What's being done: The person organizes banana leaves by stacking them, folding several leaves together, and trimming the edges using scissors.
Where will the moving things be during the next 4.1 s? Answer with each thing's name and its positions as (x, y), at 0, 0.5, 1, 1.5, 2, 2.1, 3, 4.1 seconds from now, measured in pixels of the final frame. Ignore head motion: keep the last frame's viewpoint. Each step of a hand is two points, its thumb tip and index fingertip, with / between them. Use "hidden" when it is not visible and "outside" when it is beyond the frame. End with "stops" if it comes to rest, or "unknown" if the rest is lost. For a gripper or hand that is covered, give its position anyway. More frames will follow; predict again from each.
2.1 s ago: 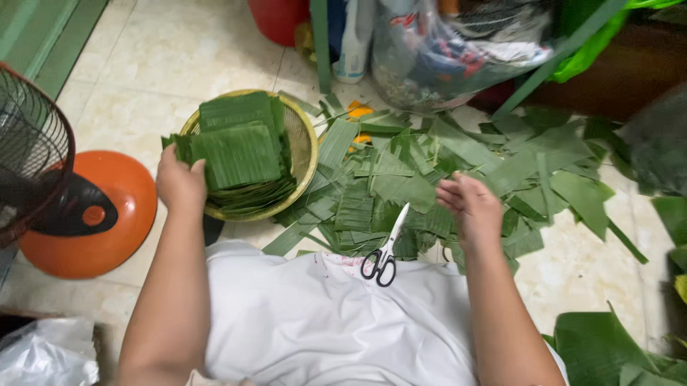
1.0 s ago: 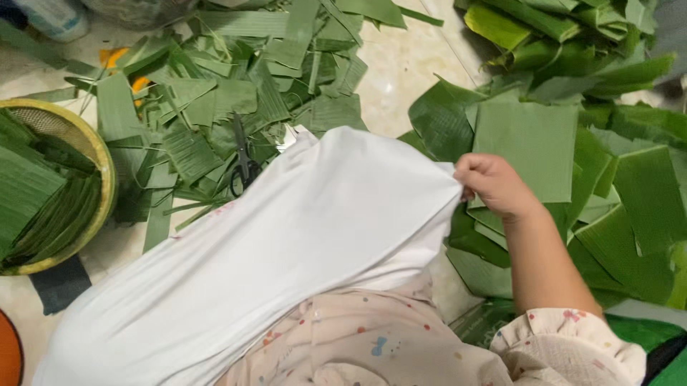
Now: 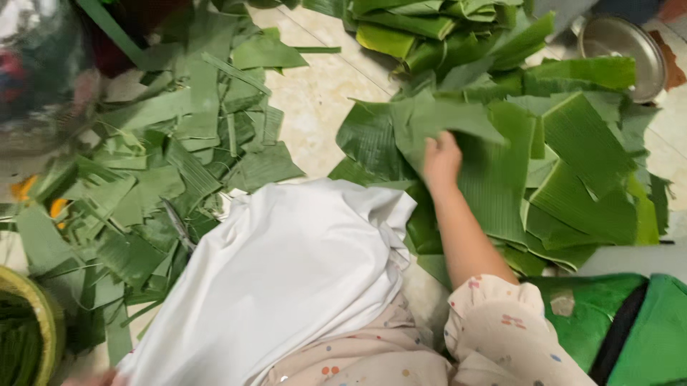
long banana leaf: (488, 166) (359, 128) (55, 276) outside outside outside outside outside
left hand: (143, 364)/(138, 347) (197, 253)/(214, 213) unknown
right hand: (427, 143)/(436, 140) (233, 235)/(228, 240) (226, 206)/(213, 162) (156, 236)/(148, 220) (178, 179)/(177, 165) (180, 169)/(176, 156) (207, 140)/(214, 134) (191, 168)/(189, 166)

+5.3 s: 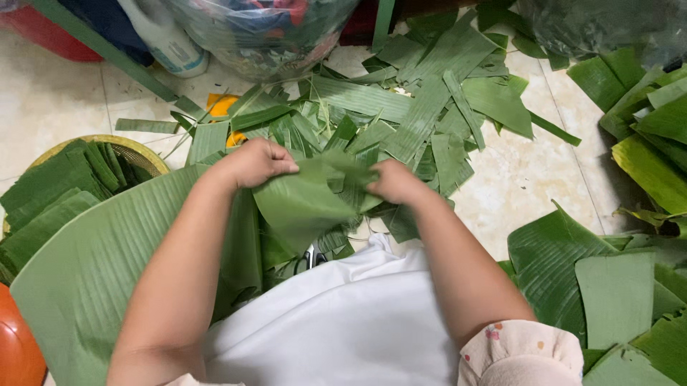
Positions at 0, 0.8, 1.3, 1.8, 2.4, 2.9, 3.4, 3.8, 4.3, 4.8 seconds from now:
long banana leaf: (129, 263) (132, 263) (143, 264) (132, 263) (134, 264) (128, 263) (149, 262) (158, 256) (164, 257) (144, 269)
rounded banana leaf offcut: hidden (341, 197) (358, 207) (457, 176) stops
left hand: (295, 168)/(297, 170) (305, 169)/(306, 170) (285, 127)/(286, 130) (329, 140)/(331, 138) (274, 153)/(272, 160) (289, 137)/(287, 137) (316, 150)/(311, 147) (329, 147)/(328, 144) (331, 142)/(327, 138) (301, 128)/(297, 129)
right hand: (368, 195)/(369, 183) (350, 189)/(353, 185) (379, 215)/(381, 206) (323, 201)/(351, 139) (399, 158)/(392, 145) (399, 125)/(372, 137) (391, 159)/(396, 155) (384, 167)/(389, 158) (375, 176)/(380, 168) (399, 276)/(382, 248)

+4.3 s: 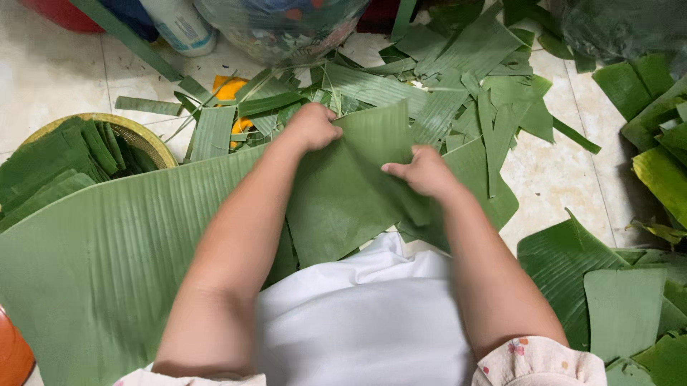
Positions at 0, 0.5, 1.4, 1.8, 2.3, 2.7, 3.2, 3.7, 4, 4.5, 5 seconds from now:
long banana leaf: (161, 247) (140, 257) (140, 243) (144, 240) (145, 234) (145, 233) (149, 237) (157, 226) (211, 195) (224, 196) (291, 190)
bunch of torn banana leaf sheets: hidden (359, 243) (368, 180) (377, 170) (377, 167) (373, 224) (360, 213) (415, 153) (408, 187) (404, 175) (401, 162)
left hand: (340, 134)/(337, 129) (310, 118)/(305, 118) (357, 129)/(349, 128) (342, 137)/(344, 119) (330, 131)/(332, 131) (312, 102)/(317, 103) (350, 143)/(354, 140) (317, 116)/(306, 130) (368, 118)/(356, 123) (378, 118)/(368, 115) (341, 129)/(341, 132)
right hand: (387, 174)/(392, 165) (409, 284)/(391, 252) (382, 149)/(381, 154) (388, 156)/(395, 151) (394, 161)/(394, 155) (403, 247)/(398, 242) (363, 185)/(364, 186) (421, 145)/(431, 143) (389, 149)/(380, 156) (380, 160)/(382, 151) (407, 153)/(409, 144)

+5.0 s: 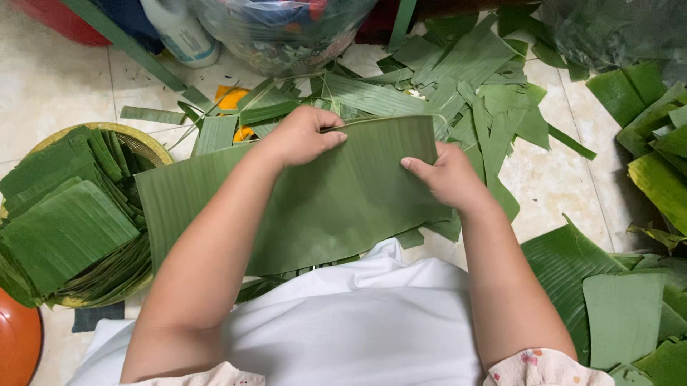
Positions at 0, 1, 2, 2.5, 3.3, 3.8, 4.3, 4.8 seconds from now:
long banana leaf: (290, 198) (279, 193) (314, 197) (309, 185) (271, 190) (326, 197) (320, 181) (306, 181)
bunch of torn banana leaf sheets: (397, 172) (444, 167) (388, 177) (404, 168) (394, 181) (374, 193) (392, 170) (381, 164)
left hand: (339, 139)/(339, 142) (298, 111)/(295, 110) (370, 121)/(360, 128) (339, 123)/(341, 126) (309, 98)/(281, 110) (392, 126)/(366, 126) (332, 134)/(334, 135) (328, 122)/(308, 126)
right hand: (403, 162)/(405, 154) (454, 169)/(459, 165) (385, 156)/(387, 147) (411, 155)/(408, 152) (407, 161)/(398, 162) (373, 164)/(366, 158) (405, 152)/(403, 148) (400, 152)/(397, 145)

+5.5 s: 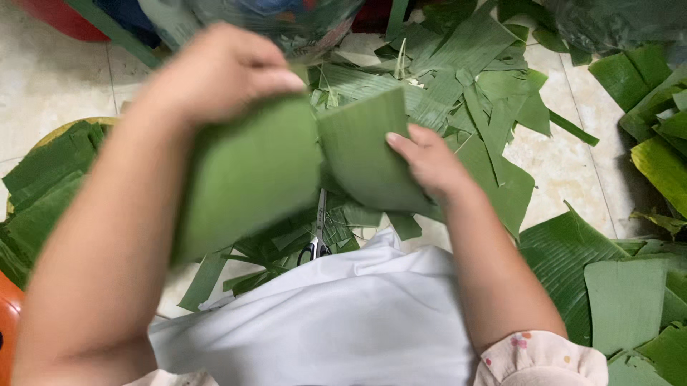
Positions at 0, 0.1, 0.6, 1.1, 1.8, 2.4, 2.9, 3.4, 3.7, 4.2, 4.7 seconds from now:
black-handled scissors: (319, 231) (319, 231) (319, 231) (319, 231) (319, 231) (319, 227) (247, 243) (214, 245) (226, 241) (239, 239) (248, 237)
long banana leaf: (252, 172) (296, 207) hidden hidden hidden hidden hidden hidden hidden hidden hidden
bunch of torn banana leaf sheets: (370, 150) (377, 155) (345, 184) (351, 154) (339, 181) (376, 169) (369, 186) (327, 208) (323, 209) (313, 218) (311, 224)
left hand: (304, 87)/(278, 96) (344, 120)/(313, 121) (376, 119)/(349, 115) (296, 126)/(301, 121) (270, 75)/(272, 80) (321, 254)/(315, 241) (231, 288)/(253, 242) (203, 274)/(217, 226) (205, 279)/(221, 237) (227, 268)/(240, 234) (233, 267)/(245, 238)
right hand: (390, 136)/(381, 135) (375, 139)/(365, 135) (355, 152)/(358, 156) (379, 137)/(378, 135) (358, 173)/(359, 174) (409, 149)/(422, 149) (386, 162)/(389, 155) (340, 195)/(339, 186) (335, 198)/(332, 189) (328, 209)/(324, 207) (325, 210)/(318, 207)

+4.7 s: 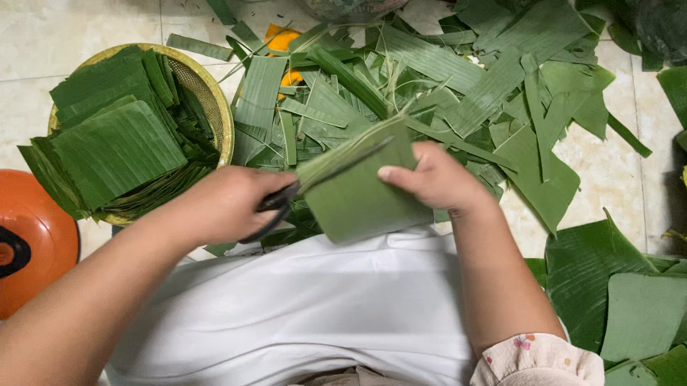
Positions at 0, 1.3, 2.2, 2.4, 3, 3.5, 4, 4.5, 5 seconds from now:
black-handled scissors: (306, 186) (441, 192) (323, 215) (331, 228) (293, 199) (293, 174) (290, 173) (292, 170) (307, 199)
bunch of torn banana leaf sheets: (363, 184) (336, 111) (377, 115) (379, 135) (387, 110) (396, 108) (387, 125) (383, 139) (395, 133)
left hand: (284, 214)/(296, 188) (405, 180)/(422, 160) (323, 254)/(337, 213) (328, 264)/(344, 239) (310, 232)/(313, 183) (308, 216)/(303, 180) (308, 210)/(309, 181) (312, 205)/(312, 189) (323, 235)/(323, 223)
right hand: (381, 173)/(372, 168) (414, 124)/(404, 132) (446, 124)/(458, 131) (419, 147)/(437, 141) (447, 139)/(456, 124) (453, 137)/(463, 117) (428, 136)/(438, 108) (422, 144)/(429, 116) (419, 138)/(428, 130)

